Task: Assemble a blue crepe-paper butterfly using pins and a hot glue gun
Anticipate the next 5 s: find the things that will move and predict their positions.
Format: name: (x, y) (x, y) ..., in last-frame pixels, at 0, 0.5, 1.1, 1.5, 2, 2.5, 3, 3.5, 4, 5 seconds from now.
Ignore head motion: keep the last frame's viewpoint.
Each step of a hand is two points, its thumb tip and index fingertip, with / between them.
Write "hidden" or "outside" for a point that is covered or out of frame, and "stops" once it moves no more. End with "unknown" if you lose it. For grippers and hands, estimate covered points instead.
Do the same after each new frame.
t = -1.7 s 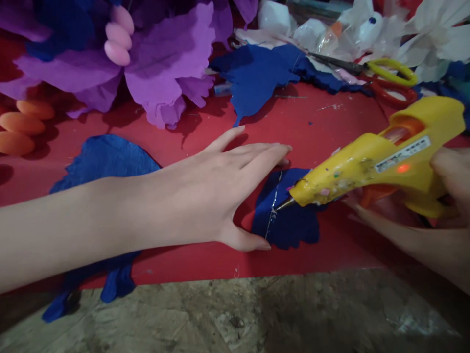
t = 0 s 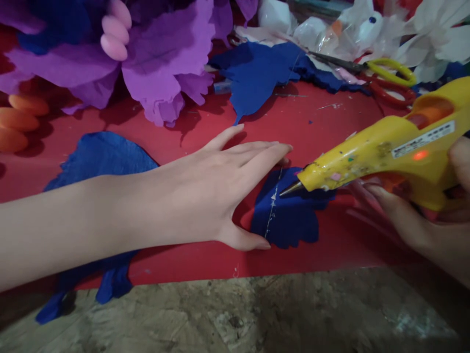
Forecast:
yellow hot glue gun: (404, 145) (396, 143) (391, 137) (393, 143) (394, 136) (397, 140) (396, 137) (428, 108) (447, 104) hidden
left hand: (268, 243)/(292, 158) (271, 244)/(294, 156) (267, 244)/(288, 152) (269, 245)/(291, 156) (270, 242)/(296, 157) (264, 250)/(298, 160) (263, 248)/(296, 163) (257, 245)/(290, 162) (265, 257)/(291, 160) (269, 147)/(294, 161)
right hand: (368, 182)/(446, 205) (361, 177)/(398, 183) (347, 183)/(386, 173) (342, 182)/(396, 184) (348, 182)/(383, 154) (344, 190)/(388, 177) (353, 179)/(387, 160) (380, 151)/(416, 124) (388, 122)/(414, 104) unknown

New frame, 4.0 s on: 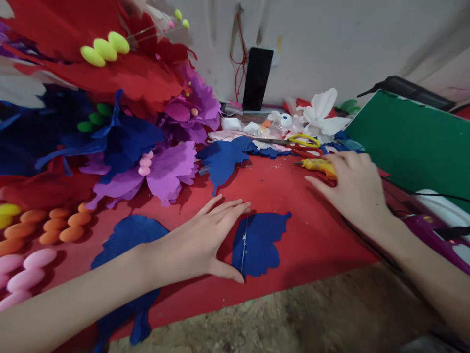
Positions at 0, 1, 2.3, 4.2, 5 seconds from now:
yellow hot glue gun: (323, 167) hidden (334, 171) stops
blue crepe-paper wing: (223, 159) (255, 145) (256, 237) stops
left hand: (247, 287)/(252, 211) (230, 212)/(248, 215) (233, 244)/(241, 254) (232, 255)/(236, 270) (242, 270)/(243, 275)
right hand: (304, 176)/(315, 164) (292, 131)/(283, 148) (263, 216)/(258, 223) (258, 214)/(252, 223) (258, 215)/(251, 222)

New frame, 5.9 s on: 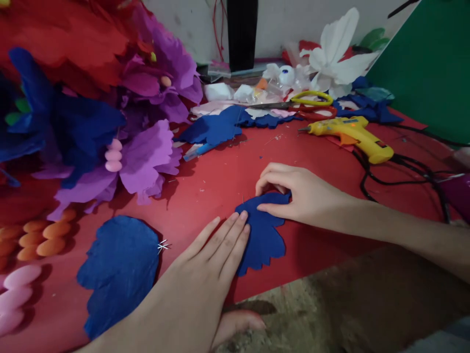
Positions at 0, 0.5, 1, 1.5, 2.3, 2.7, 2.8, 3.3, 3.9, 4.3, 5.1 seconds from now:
blue crepe-paper wing: (260, 232) (249, 221) (257, 244) (264, 244) (265, 236) (258, 252) (253, 255) (263, 242) (265, 230) (269, 220) (274, 197)
left hand: (267, 328)/(248, 233) (243, 215)/(240, 200) (263, 241)/(232, 271) (261, 244)/(230, 273) (255, 236)/(244, 269) (256, 230)/(258, 250) (253, 233)/(251, 257) (254, 229)/(240, 265) (255, 228)/(238, 268) (252, 221)/(251, 249) (242, 207)/(219, 259)
right hand: (258, 205)/(260, 199) (257, 193)/(262, 195) (247, 231)/(246, 225) (251, 222)/(256, 225) (259, 191)/(257, 192) (249, 213)/(253, 220) (246, 220)/(251, 227) (259, 196)/(268, 205) (257, 200)/(271, 201) (261, 193)/(271, 192) (270, 169)/(273, 175)

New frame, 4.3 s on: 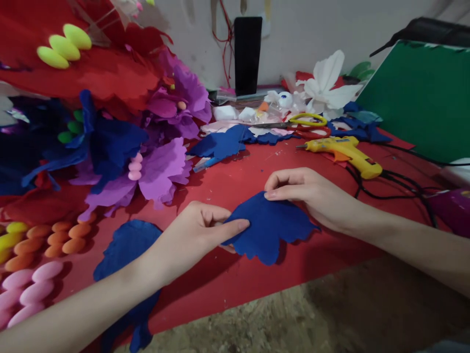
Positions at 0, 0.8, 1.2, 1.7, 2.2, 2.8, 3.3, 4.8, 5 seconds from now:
blue crepe-paper wing: (269, 226) (274, 205) (269, 231) (260, 236) (257, 239) (243, 231) (249, 244) stops
thin metal wire: hidden hidden hidden hidden (247, 205) (256, 224) (245, 233) stops
left hand: (254, 225)/(254, 250) (246, 213)/(226, 257) (261, 249)/(265, 231) (279, 291)/(253, 220) (248, 254)/(257, 218) (227, 225)/(239, 205) (224, 248)/(251, 222) (241, 267)/(250, 210) (242, 268)/(251, 210)
right hand: (263, 201)/(271, 201) (270, 181)/(273, 186) (246, 189)/(243, 195) (238, 136)/(242, 144) (258, 178)/(246, 183) (268, 215)/(256, 220) (261, 218)/(257, 222) (256, 222)/(252, 222) (254, 221)/(250, 223)

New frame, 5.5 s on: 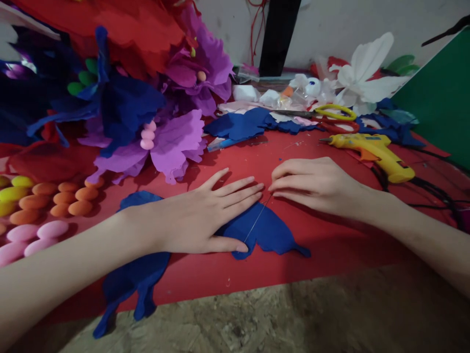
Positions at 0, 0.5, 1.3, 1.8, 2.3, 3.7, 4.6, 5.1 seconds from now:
thin metal wire: (261, 214) (260, 213) (256, 205) (248, 179) (260, 217) (248, 152) (256, 157) (257, 156)
red and yellow scissors: (320, 117) (320, 117) (320, 117) (320, 117) (316, 112) (302, 206) (296, 203) (309, 158)
left hand: (251, 255)/(265, 196) (251, 254)/(263, 197) (262, 205)/(264, 189) (248, 178)/(244, 190) (246, 221)/(251, 227) (250, 166)/(237, 177) (259, 163)/(249, 183) (245, 170)/(230, 200)
right hand: (275, 191)/(271, 194) (269, 195)/(264, 200) (270, 186)/(270, 193) (252, 176)/(255, 190) (312, 108)/(313, 103) (288, 218)/(280, 213) (290, 216)/(275, 213) unknown

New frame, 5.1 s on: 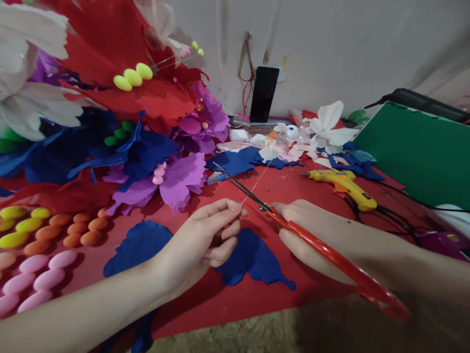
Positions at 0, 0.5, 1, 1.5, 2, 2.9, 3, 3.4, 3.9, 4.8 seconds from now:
blue crepe-paper wing: (250, 258) (250, 258) (250, 258) (250, 258) (260, 260) (260, 260) (260, 260) (262, 252) (242, 237) (237, 236)
thin metal wire: (248, 195) (246, 209) (246, 215) (246, 221) (287, 267) (291, 248) (290, 249) (331, 319) (292, 293) (268, 282)
red and yellow scissors: (291, 192) (297, 163) (292, 148) (294, 155) stops
left hand: (239, 205)/(227, 230) (242, 212)/(233, 229) (250, 220)/(253, 224) (252, 223)/(241, 222) (253, 257)/(259, 259) (260, 279)/(262, 262) (263, 281)/(263, 262) (256, 256)/(259, 265) (239, 220)/(247, 232) (232, 230)/(224, 232)

